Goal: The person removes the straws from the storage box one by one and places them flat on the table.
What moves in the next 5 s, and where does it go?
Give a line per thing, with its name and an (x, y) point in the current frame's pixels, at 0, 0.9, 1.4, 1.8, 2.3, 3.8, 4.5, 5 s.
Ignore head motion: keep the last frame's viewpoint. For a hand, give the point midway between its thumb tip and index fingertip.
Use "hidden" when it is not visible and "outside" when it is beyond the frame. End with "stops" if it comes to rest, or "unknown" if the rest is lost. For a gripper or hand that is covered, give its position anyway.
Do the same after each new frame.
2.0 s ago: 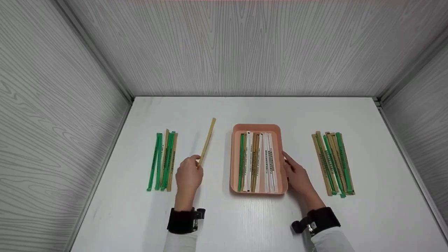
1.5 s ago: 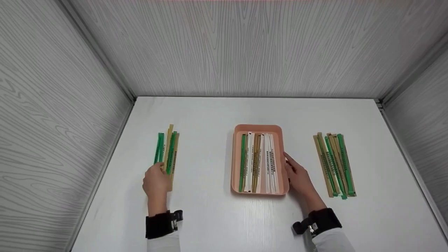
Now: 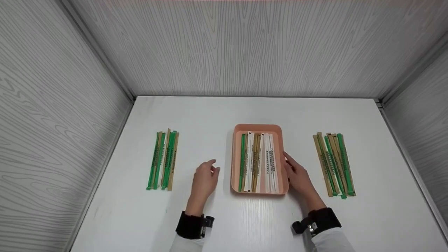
brown paper-wrapped straw: hidden hidden hidden (247, 160) (247, 160) (180, 150) (161, 159) (161, 161)
left hand: (214, 160) (243, 169) (242, 166) (243, 169) (242, 174) (171, 164) (152, 168) (175, 159)

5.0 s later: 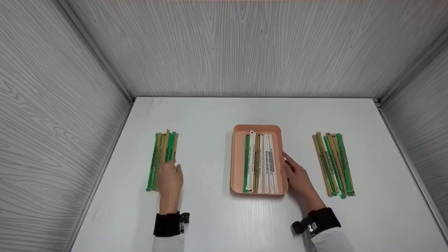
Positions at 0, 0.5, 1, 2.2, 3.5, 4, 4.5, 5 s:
white paper-wrapped straw: (251, 160) (251, 160) (251, 160) (250, 160) (206, 148) (177, 160) (177, 161) (181, 164)
left hand: (174, 160) (223, 158) (245, 169) (243, 169) (200, 162) (176, 169) (172, 169) (204, 158)

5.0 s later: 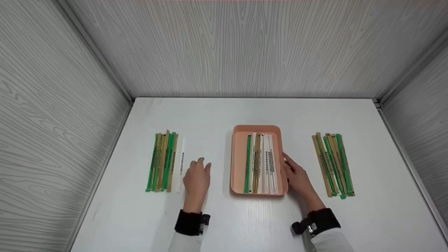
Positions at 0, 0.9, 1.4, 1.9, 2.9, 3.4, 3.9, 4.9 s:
green paper-wrapped straw: (247, 164) (248, 163) (248, 163) (249, 162) (219, 142) (183, 149) (177, 162) (177, 163)
left hand: (204, 158) (243, 170) (243, 170) (244, 173) (211, 159) (176, 163) (170, 167) (207, 158)

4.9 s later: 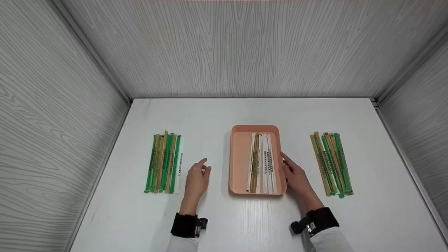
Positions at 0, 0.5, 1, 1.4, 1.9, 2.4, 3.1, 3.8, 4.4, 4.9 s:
white paper-wrapped straw: (271, 163) (271, 163) (271, 163) (271, 163) (270, 161) (265, 161) (257, 161) (296, 145) (330, 158) (329, 161)
left hand: (206, 159) (226, 159) stops
right hand: (278, 154) (278, 154) (280, 151) (265, 156) (265, 168) (263, 170) (260, 169) (297, 152) (332, 159) (327, 160)

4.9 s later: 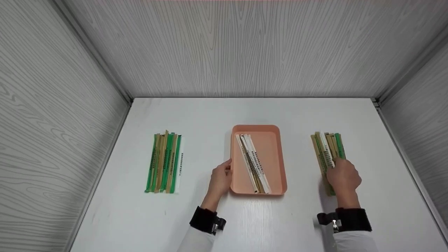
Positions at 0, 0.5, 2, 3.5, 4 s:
white paper-wrapped straw: (258, 164) (258, 164) (263, 162) (326, 148) (342, 160)
right hand: (328, 160) (280, 159) (261, 168) (328, 159) (342, 167)

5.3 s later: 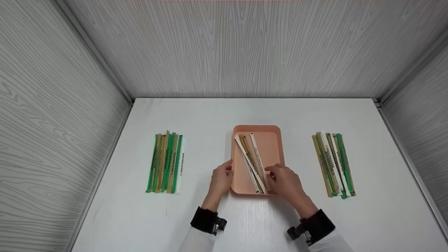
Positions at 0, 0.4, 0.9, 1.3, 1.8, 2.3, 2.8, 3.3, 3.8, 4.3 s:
white paper-wrapped straw: (250, 164) (250, 164) (254, 164) (259, 153) (294, 142) (337, 151) (336, 161) stops
right hand: (264, 170) (253, 173) (257, 171) (264, 167) (298, 159) (337, 167) (339, 169) (305, 162) (265, 170) (261, 173)

